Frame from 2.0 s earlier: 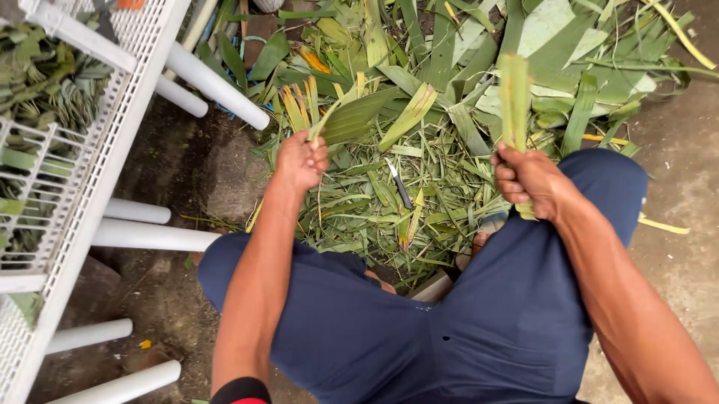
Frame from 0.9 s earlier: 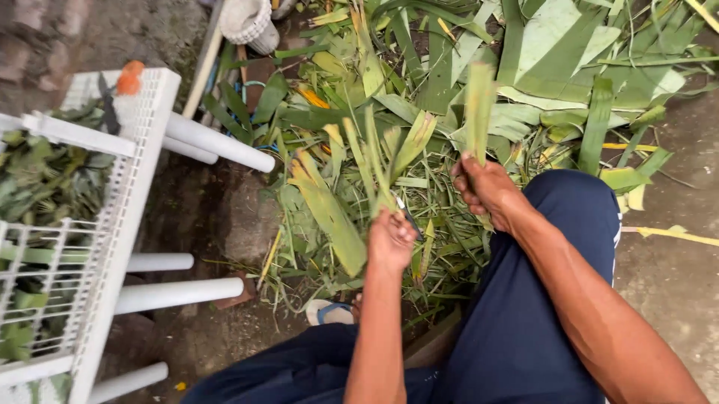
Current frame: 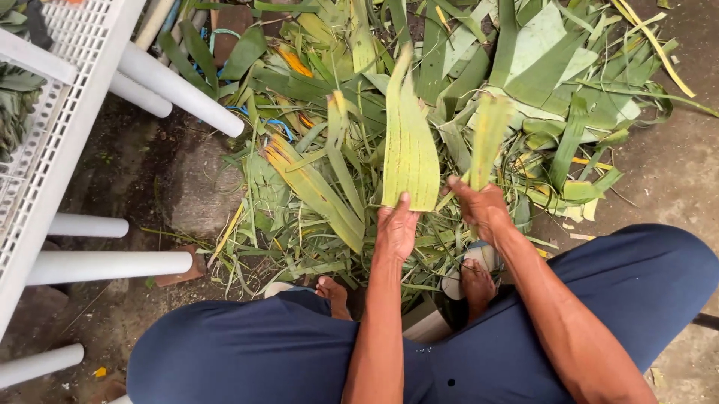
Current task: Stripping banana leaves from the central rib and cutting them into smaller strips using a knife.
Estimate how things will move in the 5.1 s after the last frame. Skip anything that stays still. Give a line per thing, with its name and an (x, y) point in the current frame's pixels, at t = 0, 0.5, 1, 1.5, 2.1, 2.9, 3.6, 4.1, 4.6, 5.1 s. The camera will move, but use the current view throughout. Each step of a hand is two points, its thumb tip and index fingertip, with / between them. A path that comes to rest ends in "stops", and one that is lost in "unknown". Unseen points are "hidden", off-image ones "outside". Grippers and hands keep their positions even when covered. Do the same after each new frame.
bundle of banana leaf strips: (486, 151) (511, 113) (459, 131) (454, 132) (455, 137) (474, 127) (437, 137) (531, 98) (452, 137) (444, 129)
pale green banana leaf section: (409, 146) (388, 145) (406, 140) (406, 143) (409, 143) (382, 143) (388, 194) (366, 161) (375, 149) (407, 134)
left hand: (409, 187)/(413, 205) (378, 193)/(377, 198) (393, 194)/(390, 184) (391, 194)/(392, 183) (393, 195)/(395, 183) (372, 197)/(372, 186) (366, 201)/(390, 202) (380, 201)/(399, 210) (387, 195)/(401, 189) (391, 197)/(396, 190)
right hand: (448, 178)/(456, 184) (466, 149)/(474, 144) (427, 190)/(435, 196) (430, 191)/(440, 197) (430, 192)/(436, 197) (441, 165)/(451, 176) (410, 192)/(421, 195) (470, 132)/(482, 140) (431, 166)/(429, 164) (417, 186)/(431, 191)

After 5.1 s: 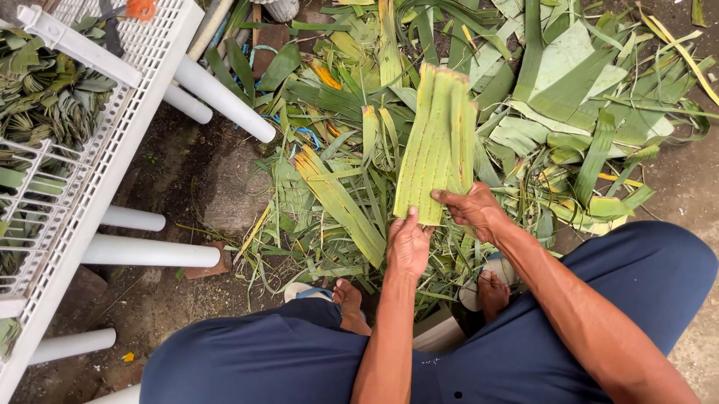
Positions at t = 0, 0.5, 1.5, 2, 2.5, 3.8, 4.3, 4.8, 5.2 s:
bundle of banana leaf strips: (463, 144) (471, 142) (466, 146) (472, 146) (468, 147) outside (484, 154) (494, 154) (496, 146)
pale green banana leaf section: (428, 148) (432, 149) (434, 151) (445, 153) (439, 156) (421, 149) (444, 154) (429, 154) (427, 138)
left hand: (410, 207)/(415, 202) (414, 207)/(415, 218) (415, 214)/(415, 214) (422, 208)/(422, 218) (417, 216)/(420, 215) (401, 209)/(405, 197) (418, 210)/(422, 202) (399, 206)/(416, 201) (403, 201)/(419, 208)
right hand: (436, 197)/(449, 202) (442, 198)/(451, 198) (442, 201)/(447, 204) (445, 201)/(446, 202) (452, 206)/(449, 204) (672, 55)/(664, 67) (448, 194)/(462, 208) (454, 191)/(465, 200) (462, 177)/(471, 187)

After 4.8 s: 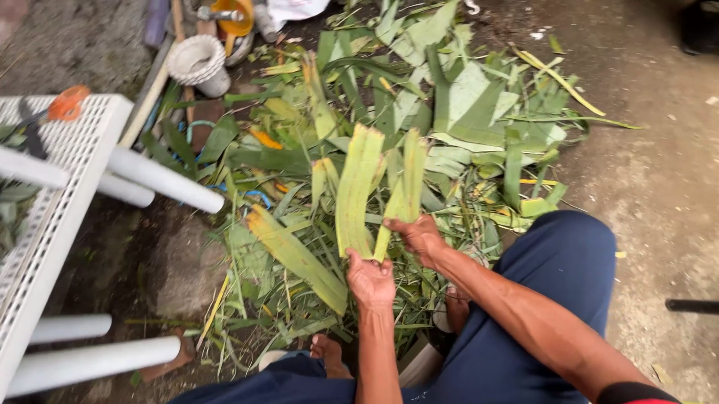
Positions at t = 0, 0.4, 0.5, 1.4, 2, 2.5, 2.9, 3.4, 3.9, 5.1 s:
bundle of banana leaf strips: (411, 182) (412, 174) (414, 171) (385, 188) (382, 170) (377, 175) (362, 178) (365, 175) (370, 176) (363, 173)
pale green banana leaf section: (357, 193) (351, 179) (354, 177) (329, 217) (360, 195) (345, 200) (330, 202) (335, 202) (337, 205) (337, 216)
left hand: (341, 248)/(356, 239) (343, 242)/(359, 245) (346, 242)/(361, 242) (339, 252)/(352, 257) (355, 244)/(385, 248) (338, 249)/(339, 258) (337, 257)/(329, 268) (305, 257)/(322, 256) (323, 254)/(332, 268) (329, 247)/(331, 259)
right hand: (386, 223)/(398, 228) (391, 207)/(401, 215) (395, 202)/(406, 214) (364, 228)/(361, 247) (374, 220)/(388, 232) (363, 228)/(373, 229) (351, 236)/(364, 236) (356, 235)/(368, 235) (360, 234)/(369, 232) (359, 230)/(368, 231)

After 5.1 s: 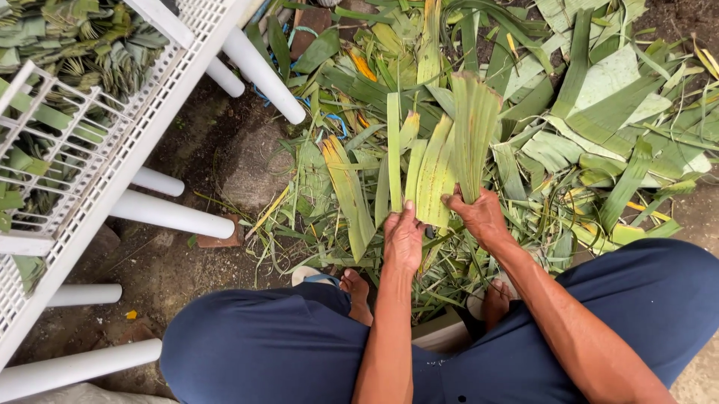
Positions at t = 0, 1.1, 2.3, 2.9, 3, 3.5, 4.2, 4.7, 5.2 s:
bundle of banana leaf strips: (474, 139) (472, 134) (608, 130) (497, 147) (499, 142) (517, 138) (480, 152) stops
pale green banana leaf section: (429, 174) (435, 166) (406, 154) (451, 145) (434, 137) (432, 148) (444, 150) (447, 150) (451, 150)
left hand: (409, 200)/(407, 212) (433, 207)/(421, 197) (403, 207)/(398, 202) (412, 203)/(406, 198) (403, 203)/(398, 202) (399, 205)/(395, 196) (415, 209)/(409, 198) stops
right hand: (446, 195)/(454, 199) (447, 194)/(455, 200) (556, 143)/(556, 153) (448, 190)/(461, 193) (451, 188)/(463, 191) (469, 175)/(471, 172) (434, 200)/(444, 200) stops

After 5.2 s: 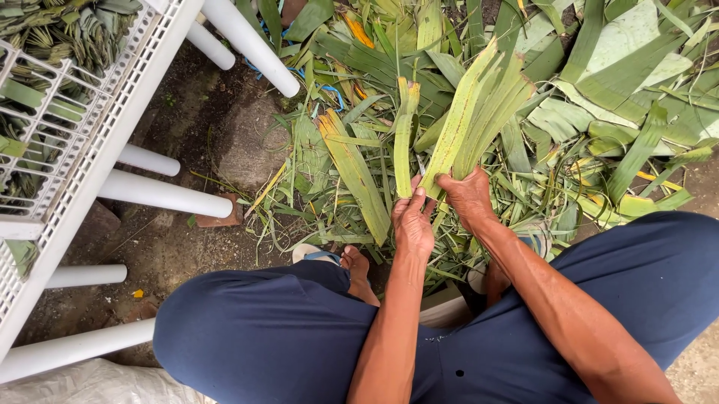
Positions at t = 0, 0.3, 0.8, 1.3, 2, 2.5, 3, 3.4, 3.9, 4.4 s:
bundle of banana leaf strips: (490, 123) (485, 122) (678, 113) (497, 127) (490, 127) (532, 128) (495, 137) (589, 139) (481, 133) (495, 118)
pale green banana leaf section: (454, 123) (454, 125) (428, 134) (451, 153) (434, 154) (441, 143) (449, 167) (442, 169) (446, 182) (416, 143)
left hand: (420, 191)/(414, 180) (424, 192)/(418, 179) (402, 194)/(401, 181) (423, 193)/(421, 190) (416, 188)/(428, 187) (422, 190)/(431, 189) (440, 195)/(443, 202) (425, 200)/(442, 196) (442, 200)/(456, 203) (436, 196)/(438, 196)
right hand: (436, 178)/(447, 172) (434, 175)/(447, 170) (635, 89)/(645, 89) (454, 175)/(460, 183) (448, 176)/(460, 185) (490, 160)/(486, 162) (453, 173)/(460, 187) (542, 136)/(540, 140) (452, 177)/(463, 193) (461, 171)/(474, 183)

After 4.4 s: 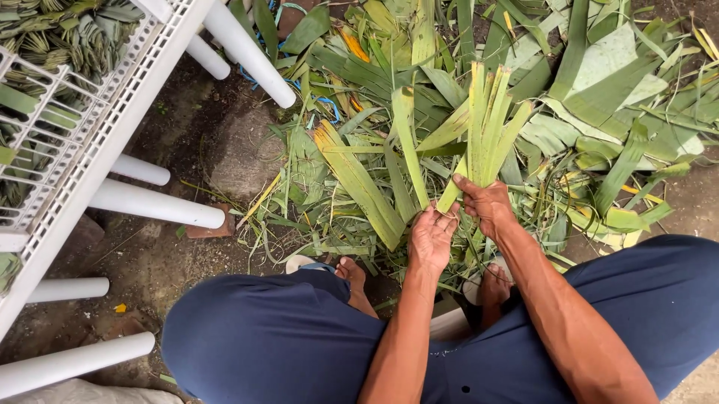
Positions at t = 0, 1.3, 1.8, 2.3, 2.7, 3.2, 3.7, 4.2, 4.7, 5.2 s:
bundle of banana leaf strips: (489, 129) (494, 142) (463, 145) (459, 147) (464, 147) (689, 72) (486, 154) outside (480, 137) (577, 107)
pale green banana leaf section: (411, 151) (432, 162) (434, 181) (433, 183) (434, 181) (432, 163) (439, 189) (409, 161) (438, 183) (490, 165)
left hand: (430, 204)/(432, 204) (438, 205)/(429, 201) (440, 208)/(430, 213) (441, 202)/(432, 208) (440, 201)/(437, 204) (422, 200)/(420, 198) (431, 212)/(430, 215) (401, 202)/(401, 205) (427, 209)/(435, 217) (411, 205)/(404, 211)
right hand: (456, 180)/(468, 192) (462, 180)/(463, 193) (453, 205)/(458, 206) (449, 198)/(458, 205) (444, 195)/(456, 201) (610, 117)/(603, 130) (457, 191)/(457, 196) (676, 128)/(684, 142) (448, 186)/(453, 196) (515, 145)/(519, 153)

